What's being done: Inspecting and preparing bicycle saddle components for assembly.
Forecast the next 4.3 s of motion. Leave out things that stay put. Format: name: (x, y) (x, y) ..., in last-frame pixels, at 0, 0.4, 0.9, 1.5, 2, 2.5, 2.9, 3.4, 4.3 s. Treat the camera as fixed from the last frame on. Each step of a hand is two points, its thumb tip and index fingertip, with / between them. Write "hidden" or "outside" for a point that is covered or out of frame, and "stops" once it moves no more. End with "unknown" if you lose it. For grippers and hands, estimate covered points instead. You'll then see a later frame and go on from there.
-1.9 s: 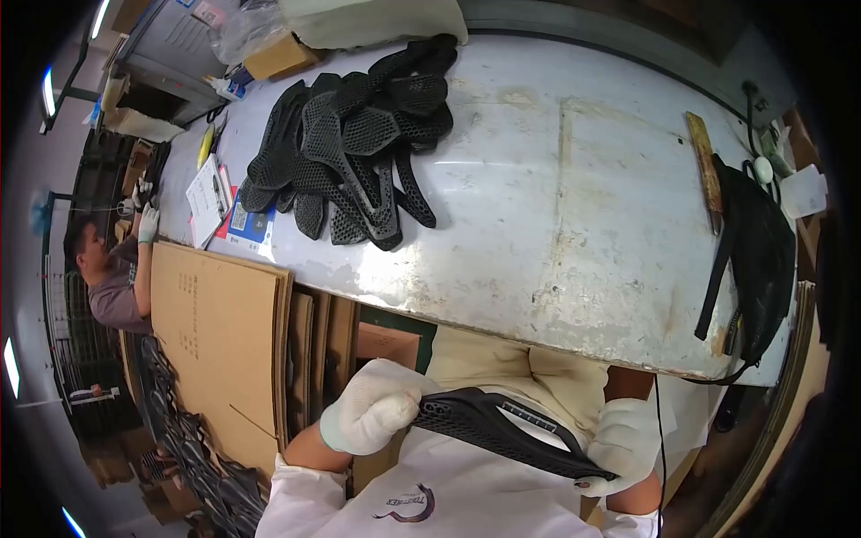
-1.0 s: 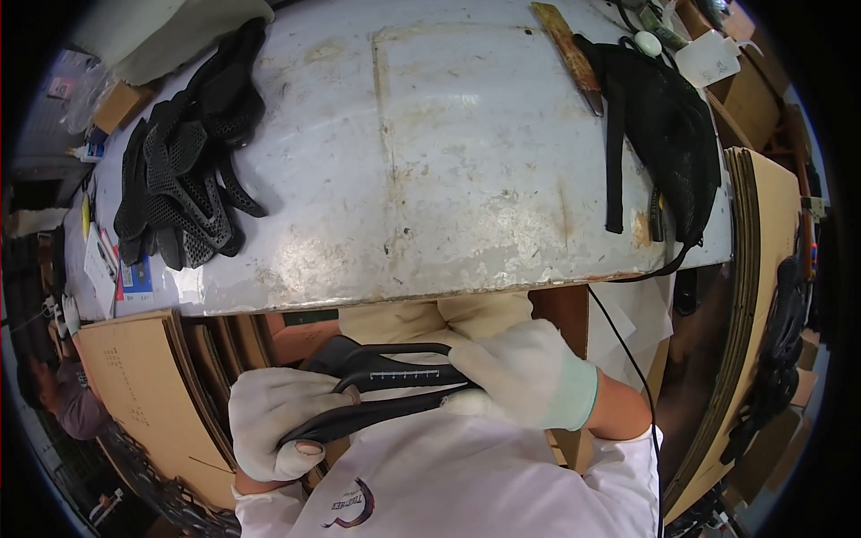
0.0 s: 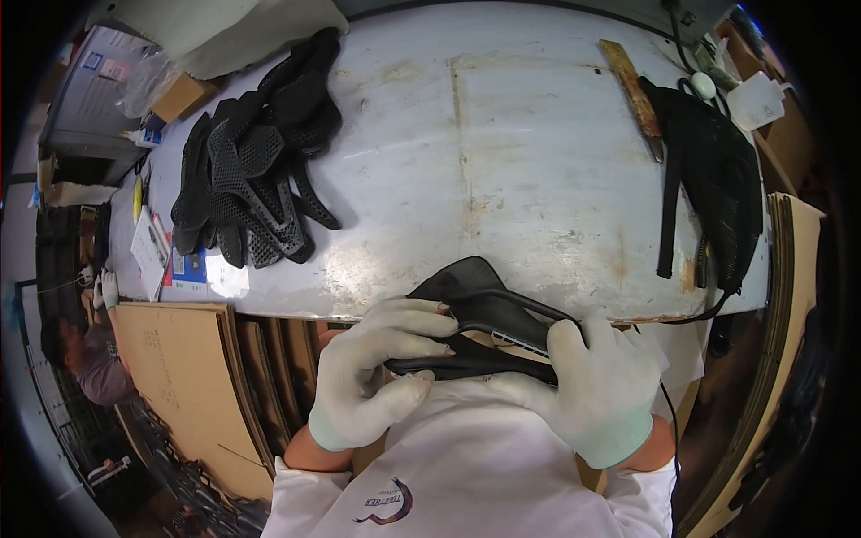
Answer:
black bicycle saddle with honeycomb pad: (478, 330) (474, 327) (471, 323) (466, 319) (474, 309) (476, 315) (485, 321) (460, 326) (488, 256)
left hand: (428, 379)/(441, 347) (437, 391)/(433, 342) (437, 379)/(433, 341) (456, 368)/(419, 336) (435, 341)/(434, 310) (407, 333)/(431, 300) (462, 388)/(445, 333) (463, 371)/(412, 344) (492, 381)/(480, 265)
right hand: (489, 389)/(569, 363) (486, 384)/(566, 357) (481, 379)/(566, 356) (488, 368)/(557, 337) (511, 345)/(558, 308) (499, 354)/(558, 309) (501, 358)/(560, 305) (479, 370)/(547, 341) (501, 340)/(504, 300)

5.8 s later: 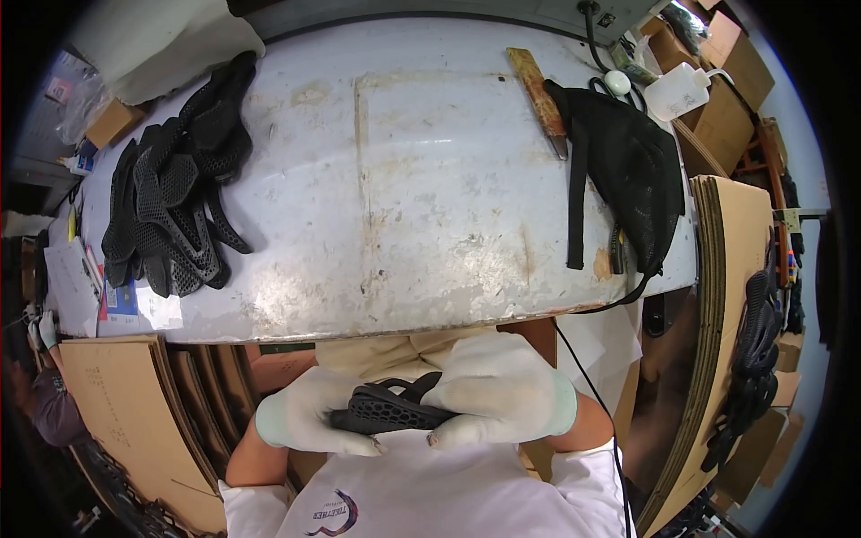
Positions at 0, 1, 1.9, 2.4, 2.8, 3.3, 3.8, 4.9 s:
black bicycle saddle with honeycomb pad: (393, 408) (375, 394) (407, 335) (404, 334) (403, 335) (402, 335) (404, 335) (382, 368)
left hand: (375, 455)/(394, 415) (370, 443)/(367, 407) (415, 411)/(419, 354) (413, 400)/(413, 359) (413, 399)/(410, 364) (428, 415)/(418, 361) (418, 404)/(411, 354) (332, 394)/(387, 383)
right hand: (433, 452)/(433, 408) (394, 435)/(387, 395) (428, 380)/(444, 324) (448, 381)/(446, 353) (440, 378)/(439, 355) (425, 381)/(433, 352) (431, 375)/(438, 344) (439, 372)/(422, 332)

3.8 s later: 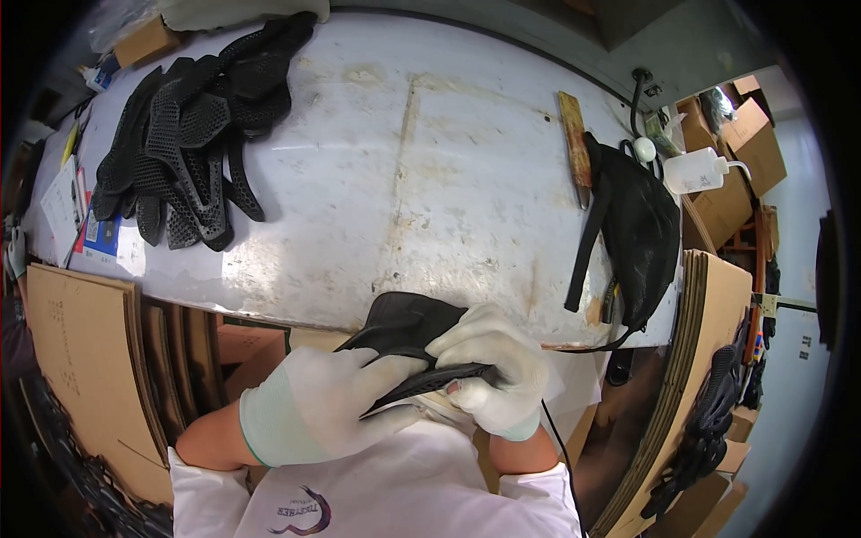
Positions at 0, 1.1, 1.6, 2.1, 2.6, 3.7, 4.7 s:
black bicycle saddle with honeycomb pad: (414, 343) (387, 373) (392, 417) (406, 412) (396, 416) (398, 396) (414, 400)
left hand: (414, 413)/(416, 363) (334, 392)/(381, 386) (384, 461)/(386, 408) (380, 441)/(386, 399) (368, 419)/(370, 391) (378, 403)/(377, 339) (407, 397)/(402, 335)
right hand: (437, 387)/(446, 358) (452, 386)/(429, 343) (425, 428)/(421, 409) (422, 422)/(429, 403) (402, 429)/(415, 410) (428, 367)/(436, 352) (437, 384)/(434, 337)

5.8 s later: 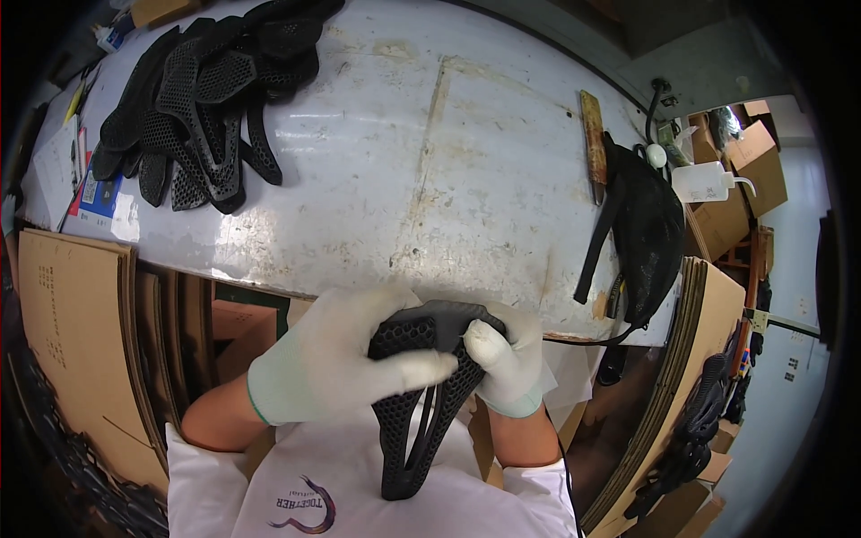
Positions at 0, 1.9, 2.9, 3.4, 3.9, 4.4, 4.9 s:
black bicycle saddle with honeycomb pad: (428, 383) (634, 238) hidden hidden hidden hidden hidden
black honeycomb saddle pad: (209, 114) (209, 114) (209, 114) (209, 114) (210, 107) (418, 215) (497, 255)
right hand: (468, 333)/(456, 341) (603, 334)/(578, 309) (645, 342)/(646, 331) (525, 297)/(523, 285) (457, 299)/(456, 288) (494, 293)/(454, 254) (548, 291)/(544, 275)

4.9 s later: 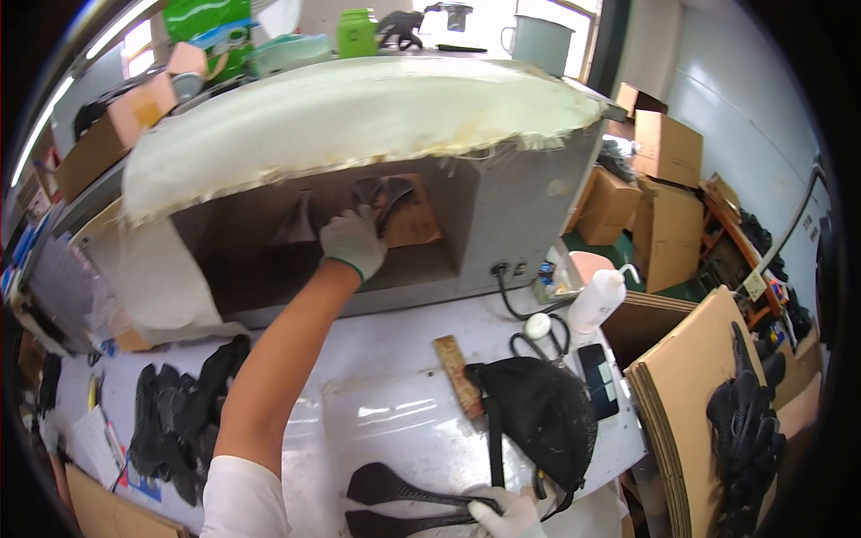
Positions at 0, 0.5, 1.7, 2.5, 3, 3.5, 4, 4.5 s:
black honeycomb saddle pad: (410, 504) (412, 500) (341, 474) stops
black saddle shell with center slot: (301, 222) (301, 222) (304, 220) (376, 402) (398, 441) (443, 509) (404, 515) (411, 520)
black saddle shell with rails: (381, 202) (370, 227) (377, 211) stops
black saddle shell: hidden hidden hidden hidden outside (281, 259) (280, 248) (279, 237)
left hand: (379, 242)/(358, 220) (366, 258)/(342, 224) (314, 533)/(284, 508) unknown
right hand: (471, 506)/(469, 493) (484, 495)/(476, 490) (308, 224)/(303, 231) (411, 434)/(412, 399) (442, 469)/(429, 435) outside/(457, 529) (602, 436)/(617, 418) (430, 517)/(440, 490)

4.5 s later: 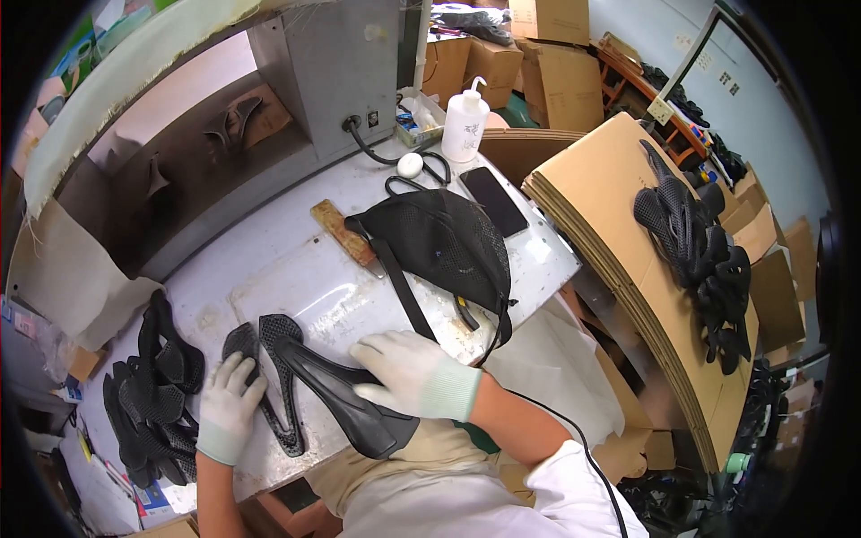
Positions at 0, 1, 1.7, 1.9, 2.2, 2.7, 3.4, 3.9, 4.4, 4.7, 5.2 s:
black honeycomb saddle pad: (272, 377) (217, 513) (261, 432) (293, 425) (339, 420) (345, 415) (351, 419) (352, 426) stops
black saddle shell with center slot: (350, 401) (330, 420) (330, 420) (330, 420) (330, 420) (330, 420) (332, 414) (333, 426) stops
left hand: (250, 401)/(258, 385) (204, 517)/(178, 502) (282, 471)/(225, 438) (298, 463)/(263, 416) (317, 431)/(289, 393) (324, 422)/(299, 381) (338, 430)/(309, 388) (334, 412)/(304, 368) (327, 393)/(310, 352) (324, 390)/(309, 350) (321, 387)/(309, 350)
right hand: (361, 388)/(360, 356) (512, 226)/(524, 216) (300, 451)/(277, 379) (338, 432)/(299, 386) (357, 415)/(330, 374) (363, 409)/(339, 371) (362, 424)/(338, 376) (353, 414)/(336, 370) (407, 475)/(368, 442) (420, 474)/(386, 450) (413, 471)/(381, 450)

